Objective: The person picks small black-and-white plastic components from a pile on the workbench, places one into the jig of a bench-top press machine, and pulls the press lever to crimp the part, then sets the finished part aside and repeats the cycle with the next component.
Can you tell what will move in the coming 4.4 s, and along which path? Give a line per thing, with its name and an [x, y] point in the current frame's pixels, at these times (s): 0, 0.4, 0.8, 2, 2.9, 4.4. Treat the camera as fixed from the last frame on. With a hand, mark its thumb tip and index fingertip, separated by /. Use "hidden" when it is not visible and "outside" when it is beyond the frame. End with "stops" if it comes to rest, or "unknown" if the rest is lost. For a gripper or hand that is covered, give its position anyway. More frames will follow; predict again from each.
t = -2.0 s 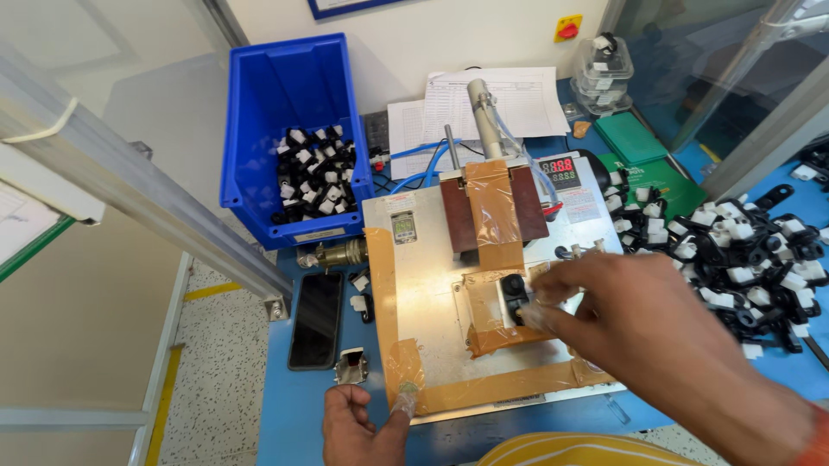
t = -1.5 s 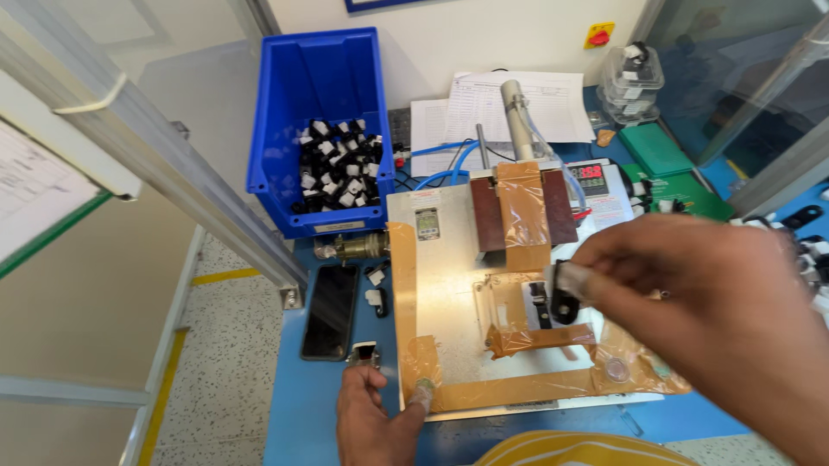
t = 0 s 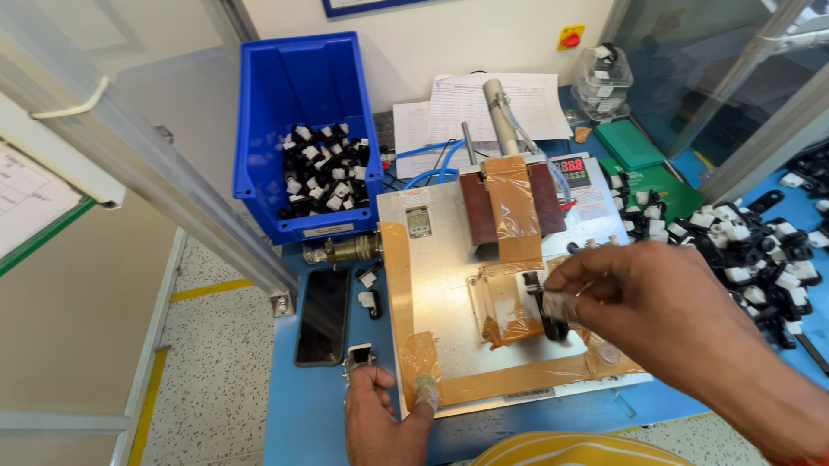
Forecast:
black-and-white plastic component: [553, 315] [540, 298] [534, 294] stops
left hand: [434, 394]/[388, 378] [439, 401]/[395, 376] [436, 389]/[393, 378] [418, 364]/[376, 355] [454, 338]/[411, 326] [514, 287]/[464, 256]
right hand: [582, 317]/[581, 302] [533, 279]/[548, 269] [527, 289]/[537, 276] [643, 421]/[655, 390] [659, 426]/[643, 416] [681, 298]/[684, 285]

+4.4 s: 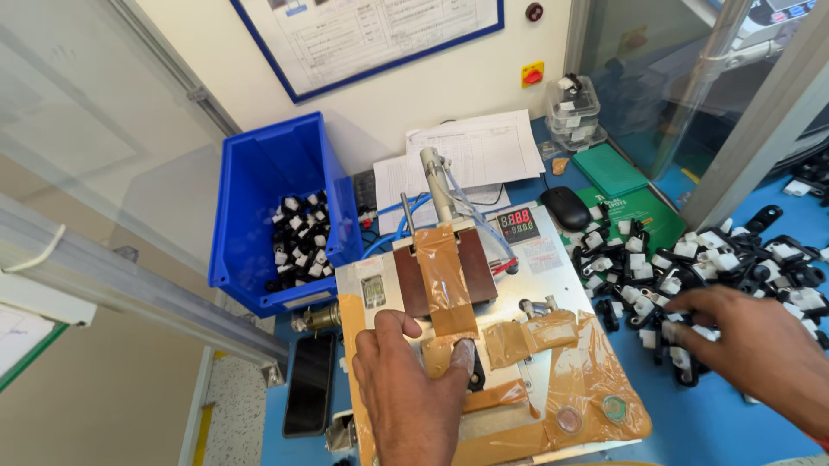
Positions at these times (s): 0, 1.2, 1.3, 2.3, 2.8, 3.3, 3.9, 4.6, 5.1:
black-and-white plastic component: [473, 365] [470, 362] [470, 362] [470, 362] [480, 359] [341, 340] hidden hidden hidden
black-and-white plastic component: [676, 330] [693, 382] [687, 392] [660, 464] outside [486, 363] [475, 355] stops
left hand: [468, 351]/[411, 325] [467, 371]/[413, 356] [459, 386]/[410, 369] [456, 390]/[438, 375] [476, 362]/[466, 340] [332, 345]/[314, 324] [244, 182]/[198, 175] [422, 394]/[398, 329] [466, 389]/[437, 321]
right hand: [680, 336]/[685, 319] [675, 402]/[674, 369] [682, 417]/[680, 382] outside/[654, 442] outside/[691, 464] [493, 363]/[509, 351] [487, 375]/[513, 346] outside outside

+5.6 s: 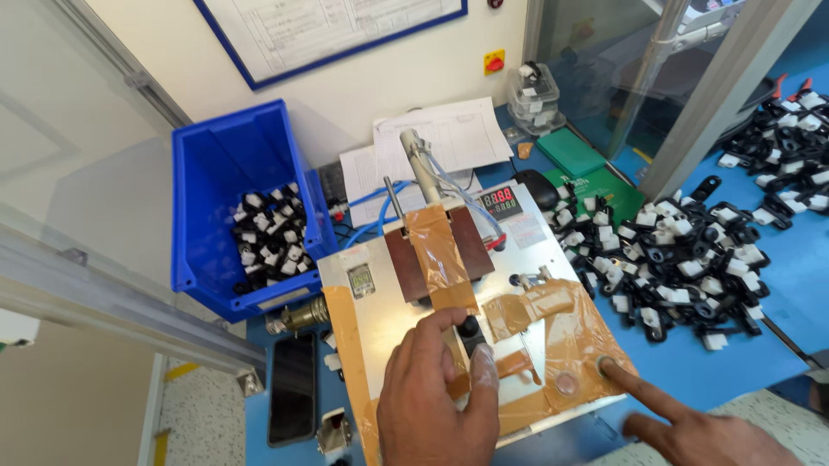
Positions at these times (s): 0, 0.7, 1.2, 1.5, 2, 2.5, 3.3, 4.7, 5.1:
black-and-white plastic component: hidden hidden hidden [641, 247] [644, 400] [642, 413] [639, 437] [471, 336] [471, 336]
left hand: [485, 357]/[458, 307] [469, 325]/[428, 339] [467, 326]/[422, 327] [466, 330]/[421, 331] [467, 327]/[425, 328] [465, 347]/[434, 338] [482, 341]/[462, 317] [201, 201]/[158, 183] [458, 394]/[430, 351]
right hand: [664, 443]/[646, 429] [665, 395]/[673, 378] [646, 276]/[653, 248] [639, 267]/[645, 238] [632, 397]/[610, 379] [651, 443]/[630, 421] [668, 435]/[647, 411] [598, 400]/[614, 368] [665, 461]/[643, 436]

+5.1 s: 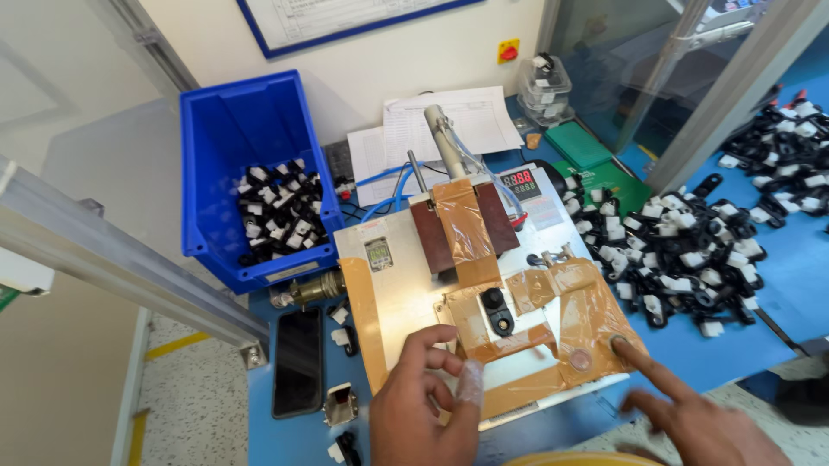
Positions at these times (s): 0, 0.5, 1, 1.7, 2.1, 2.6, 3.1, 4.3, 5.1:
black-and-white plastic component: [497, 312] [497, 312] [491, 306] [489, 315] [487, 316] [488, 315] [487, 311] [494, 307] [419, 293]
black-and-white plastic component: hidden hidden hidden hidden hidden [662, 280] [659, 334] [628, 410] [509, 308]
left hand: [477, 366]/[448, 325] [505, 325]/[479, 276] [501, 312]/[467, 289] [484, 305]/[438, 301] [482, 307]/[438, 304] [479, 308]/[440, 293] [492, 308]/[451, 302] [497, 316]/[474, 289] [418, 296]/[397, 283]
right hand: [658, 442]/[637, 419] [653, 439]/[638, 427] [649, 435]/[641, 425] [663, 377]/[669, 366] [660, 316]/[666, 299] [666, 291]/[665, 264] [689, 314]/[644, 313] [657, 403]/[632, 383] [519, 307]/[526, 293]

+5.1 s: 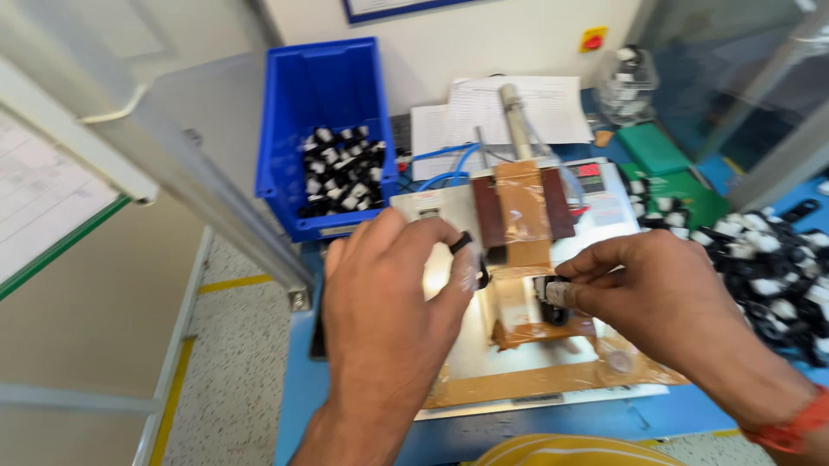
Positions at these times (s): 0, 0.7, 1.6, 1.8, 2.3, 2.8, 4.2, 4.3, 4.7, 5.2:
black-and-white plastic component: [552, 299] [546, 296] [534, 296] [533, 296] [530, 302] [528, 302] [540, 293] stops
black-and-white plastic component: hidden hidden hidden hidden hidden hidden [719, 348] [701, 375] [681, 393] [655, 415]
left hand: [470, 263]/[451, 248] [303, 72]/[271, 53] [545, 297]/[523, 267] [546, 303]/[526, 271] [538, 291]/[496, 284] [530, 288]/[492, 277] [538, 296]/[509, 290] [532, 312]/[504, 301] [514, 315]/[494, 302] [545, 302]/[528, 275]
right hand: [564, 297]/[573, 285] [604, 349]/[629, 320] [684, 451]/[672, 446] [681, 443]/[671, 433] [670, 435]/[662, 407] [722, 369]/[736, 364] [704, 357]/[697, 340] [686, 389]/[673, 355] [678, 447]/[670, 425] [685, 418]/[672, 395]

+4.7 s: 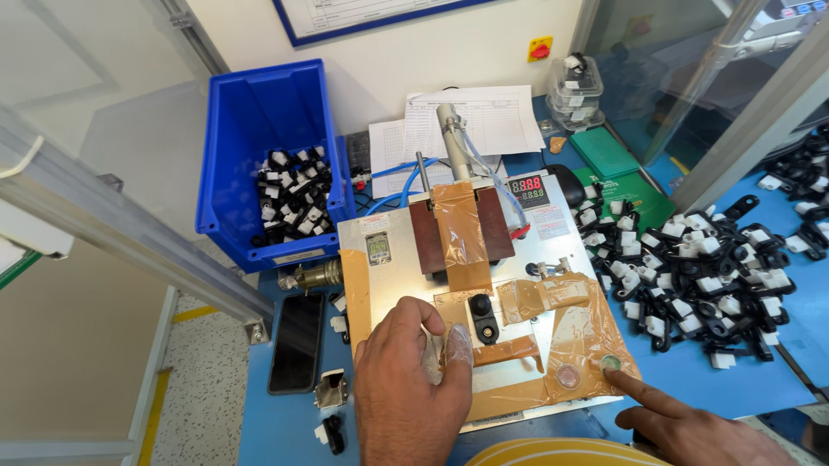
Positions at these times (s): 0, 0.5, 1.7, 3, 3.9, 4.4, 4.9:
black-and-white plastic component: [640, 398] [615, 422] hidden [497, 326] [486, 317] stops
left hand: [459, 340]/[438, 328] [490, 323]/[473, 296] [489, 327]/[477, 314] [409, 404]/[370, 375] [396, 400]/[354, 382] [375, 372]/[344, 344] [383, 394]/[349, 356]
right hand: [643, 451]/[636, 428] [643, 424]/[632, 400] [643, 451]/[606, 383] [512, 320]/[521, 304] [493, 315]/[505, 301] [486, 311]/[506, 297] outside/[619, 458]

